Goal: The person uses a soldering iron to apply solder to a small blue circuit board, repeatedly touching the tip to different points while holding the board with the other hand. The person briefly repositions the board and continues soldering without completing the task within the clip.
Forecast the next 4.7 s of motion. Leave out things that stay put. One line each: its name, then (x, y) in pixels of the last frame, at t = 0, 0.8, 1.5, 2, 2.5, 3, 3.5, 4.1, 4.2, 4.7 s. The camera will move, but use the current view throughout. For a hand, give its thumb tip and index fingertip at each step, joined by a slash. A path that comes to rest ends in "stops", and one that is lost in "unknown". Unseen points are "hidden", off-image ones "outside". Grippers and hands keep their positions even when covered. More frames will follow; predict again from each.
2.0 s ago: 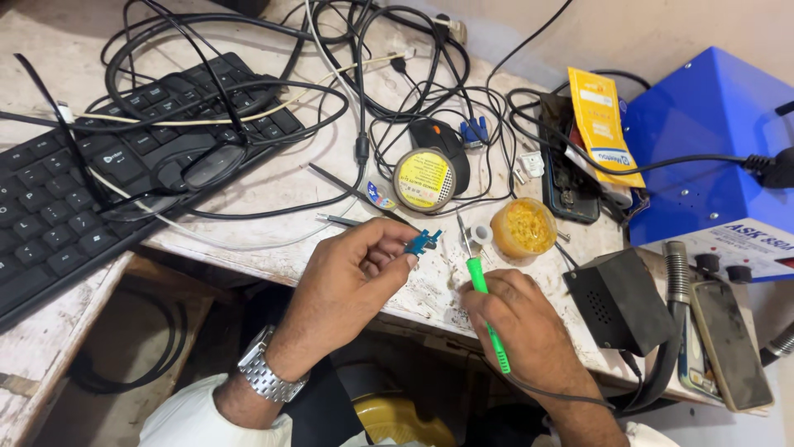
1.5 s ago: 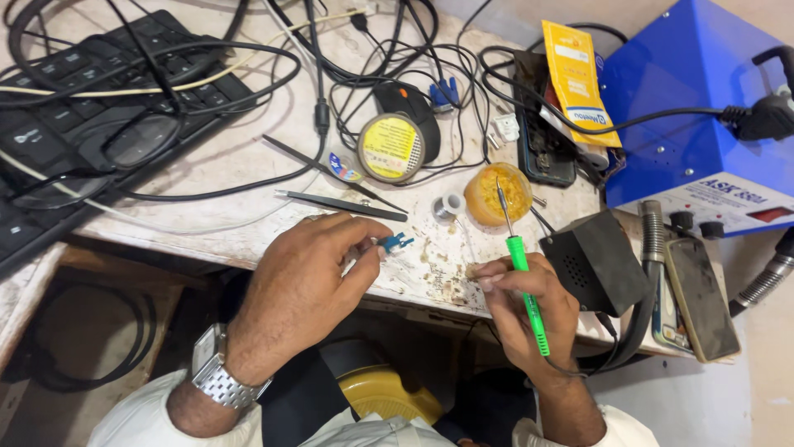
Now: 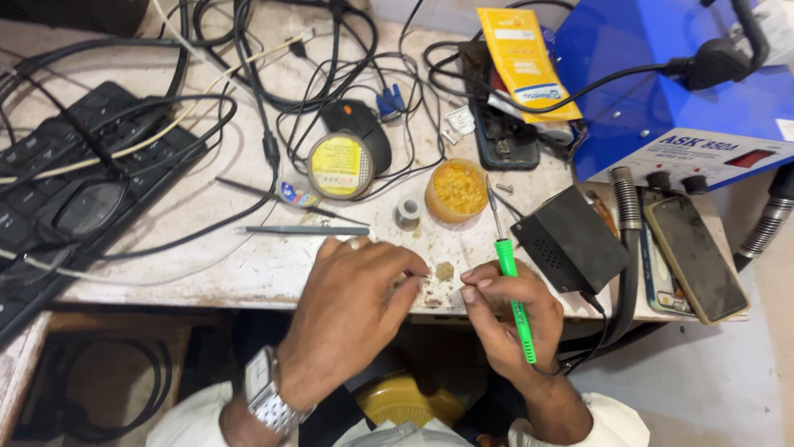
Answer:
green soldering iron: (510, 273) (480, 286) (485, 281) (507, 264) (504, 239) (494, 231) (498, 241) (500, 250) (507, 246) (510, 243)
small blue circuit board: hidden hidden hidden (336, 255) (351, 247) (407, 227) (418, 235) (422, 239) (427, 238) (431, 236)
tiny metal connector: hidden (408, 289) (408, 287) (433, 271) (433, 255) (425, 244) (422, 249) (425, 255) (430, 255) (437, 251)
left hand: (417, 287)/(417, 278) (395, 301)/(364, 295) (393, 301)/(386, 286) (326, 276)/(317, 246) (357, 263)/(355, 252) (414, 258)/(415, 244) (408, 255)/(419, 251) (413, 259)/(422, 254) (415, 262)/(425, 256) (425, 256)/(429, 253)
right hand: (467, 292)/(490, 281) (415, 309)/(454, 302) (421, 302)/(464, 294) (439, 285)/(491, 282) (441, 267)/(489, 253) (435, 260)/(479, 246) (424, 263)/(478, 252) (433, 269)/(483, 260) (438, 268)/(487, 256) (436, 258)/(490, 258)

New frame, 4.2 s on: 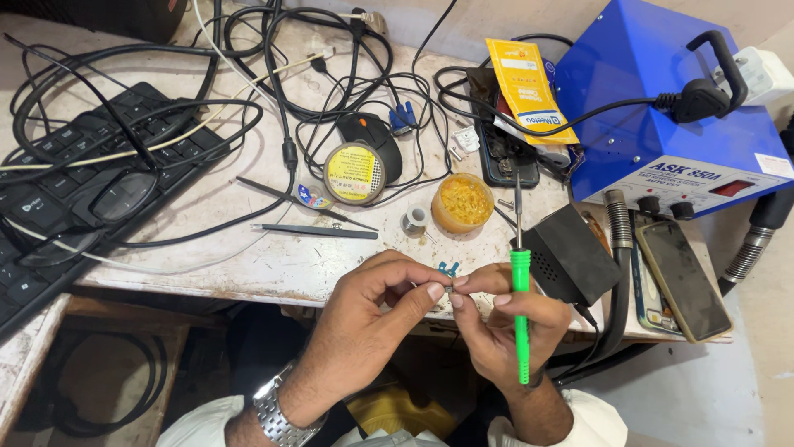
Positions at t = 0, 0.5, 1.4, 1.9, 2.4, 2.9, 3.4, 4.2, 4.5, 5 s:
green soldering iron: (521, 283) (524, 281) (511, 281) (505, 284) (511, 282) (519, 268) (512, 224) (474, 279) (467, 272) (472, 271)
small blue circuit board: (447, 272) (450, 270) (448, 277) (451, 274) (444, 274) (437, 268) (423, 254) (389, 235) stops
left hand: (435, 295)/(444, 288) (444, 289)/(447, 286) (435, 279)/(439, 272) (436, 276)/(442, 277) (444, 290)/(453, 275) (445, 282)/(447, 268) (429, 269)/(428, 252) (388, 247)/(395, 234) stops
right hand: (454, 299)/(503, 292) (453, 291)/(507, 296) (463, 292)/(496, 300) (454, 286)/(485, 299) (460, 287)/(491, 297) (462, 280)/(499, 281) (476, 264)/(504, 239) (462, 278)/(467, 265) (457, 275)/(459, 260) (464, 279)/(464, 265)

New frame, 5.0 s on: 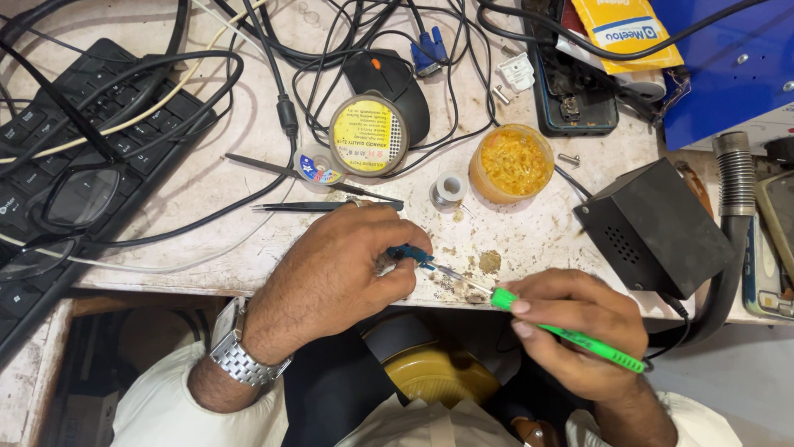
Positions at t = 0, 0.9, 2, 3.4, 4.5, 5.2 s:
green soldering iron: (531, 312) (549, 302) (522, 309) (521, 313) (527, 315) (529, 316)
right hand: (518, 319)/(520, 305) (533, 307)/(538, 289) (499, 307)/(499, 295) (498, 308)/(500, 298) (504, 311)/(505, 300) (505, 312)/(508, 301)

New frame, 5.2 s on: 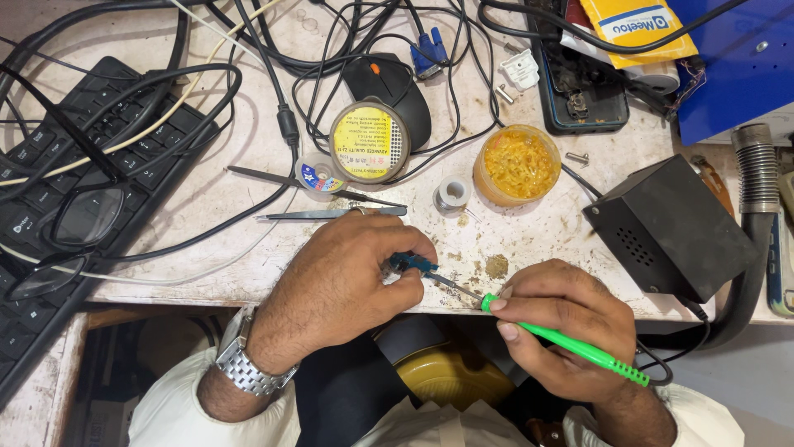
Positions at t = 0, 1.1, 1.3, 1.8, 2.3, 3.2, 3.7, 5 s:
green soldering iron: (525, 323) (531, 324) (528, 324) (531, 326) (535, 327) (626, 309) (567, 294) (538, 305)
small blue circuit board: (413, 262) (417, 262) (417, 263) (419, 263) (421, 263) (430, 251) (476, 293) (466, 275)
left hand: (413, 282)/(423, 261) (417, 285)/(426, 262) (417, 283)/(426, 262) (420, 285)/(429, 264) (420, 287)/(429, 264) (434, 272)/(445, 250) (475, 323)/(472, 283) (456, 295)/(457, 255)
right hand: (500, 318)/(502, 308) (505, 319)/(507, 309) (504, 319)/(506, 309) (507, 321)/(509, 311) (510, 321)/(511, 311) (607, 308)/(618, 286) (501, 314)/(543, 296) (472, 298)/(514, 301)

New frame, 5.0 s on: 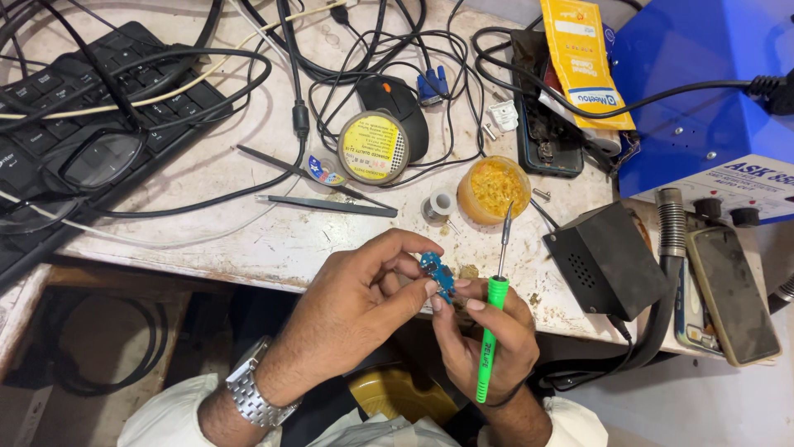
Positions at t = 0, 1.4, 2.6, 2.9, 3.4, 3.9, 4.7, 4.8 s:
green soldering iron: (494, 308) (499, 292) (582, 326) (618, 373) outside outside hidden hidden
black-framed eyeglasses: (72, 189) (72, 189) (81, 196) (127, 225) (89, 406) outside outside hidden
left hand: (431, 289)/(434, 257) (269, 261)/(262, 240) outside (32, 231)/outside outside outside outside outside
right hand: (438, 301)/(477, 300) (453, 293)/(480, 284) (517, 319)/(566, 325) (545, 360)/(605, 369) outside outside outside outside

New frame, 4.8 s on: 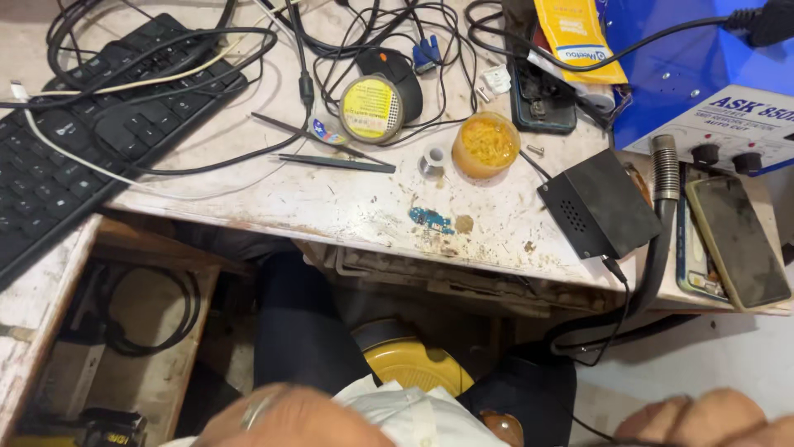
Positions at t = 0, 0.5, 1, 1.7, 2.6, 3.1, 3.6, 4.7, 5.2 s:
green soldering iron: hidden hidden hidden hidden (513, 195) (512, 207) (522, 213) (508, 222) (519, 226)
small blue circuit board: (432, 220) (432, 220) (432, 220) (432, 220) (446, 199) (433, 194) (431, 199) stops
left hand: (408, 444)/(389, 400) outside (364, 403)/(364, 355) (397, 228)/(403, 188) (404, 168)/(417, 144) (389, 171)/(399, 151) (403, 175)/(418, 164) (416, 181)/(423, 171) (414, 174)/(422, 167)
right hand: (664, 403)/(727, 388) outside/(623, 423) (546, 397)/(558, 362) (557, 287)/(554, 258) (503, 200)/(511, 192) (502, 212)/(504, 201) (525, 212)/(517, 204) (520, 231)/(511, 210) (501, 226)/(510, 216)

